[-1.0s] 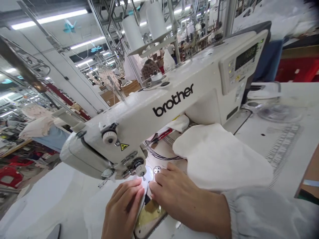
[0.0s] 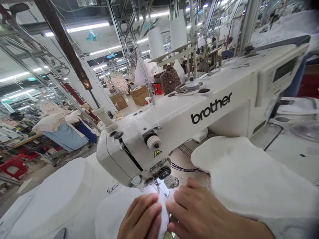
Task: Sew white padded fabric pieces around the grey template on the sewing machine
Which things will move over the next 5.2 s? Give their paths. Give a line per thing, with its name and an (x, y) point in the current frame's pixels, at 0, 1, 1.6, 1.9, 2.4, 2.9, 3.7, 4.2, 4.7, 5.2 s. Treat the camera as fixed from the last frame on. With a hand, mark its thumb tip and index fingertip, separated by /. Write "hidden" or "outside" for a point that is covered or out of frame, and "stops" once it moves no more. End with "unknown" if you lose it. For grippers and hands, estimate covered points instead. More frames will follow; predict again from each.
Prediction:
white padded fabric piece: (117, 212) (123, 202) (121, 204) (119, 196) (120, 198) (119, 203) (118, 214) (118, 215) (117, 219) (116, 226)
left hand: (155, 213)/(161, 208) (149, 212)/(158, 202) (150, 208)/(157, 194) (149, 207)/(154, 193) (152, 207)/(159, 195) (155, 208)/(160, 197) (154, 209)/(159, 195) (154, 211)/(158, 197) (152, 215)/(160, 196) (153, 216)/(159, 198)
right hand: (170, 211)/(176, 216) (170, 212)/(171, 211) (167, 210)/(175, 208) (168, 208)/(169, 199) (170, 209)/(175, 209) (170, 205)/(173, 212) (173, 203)/(176, 216) (172, 203)/(177, 217) (175, 203)/(181, 220) (177, 205)/(183, 221)

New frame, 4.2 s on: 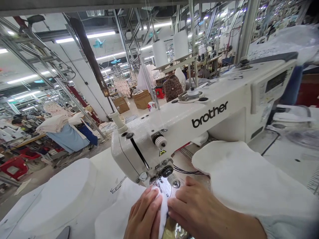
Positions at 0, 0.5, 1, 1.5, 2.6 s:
white padded fabric piece: (122, 212) (121, 216) (120, 222) (133, 222) (137, 227)
right hand: (174, 202)/(178, 215) (176, 202)/(182, 218) (178, 203)/(184, 220) (178, 203)/(181, 217) (180, 210)/(183, 224)

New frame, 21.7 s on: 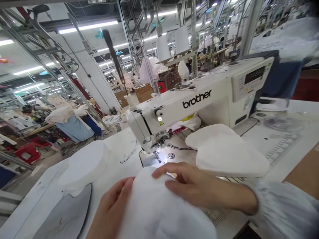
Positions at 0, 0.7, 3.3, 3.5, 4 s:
white padded fabric piece: (162, 212) (161, 212) (160, 214) (160, 207) (159, 206)
right hand: (170, 189)/(158, 183) (168, 184)/(163, 178) (166, 184)/(162, 178) (166, 183)/(161, 178) (168, 182)/(161, 177)

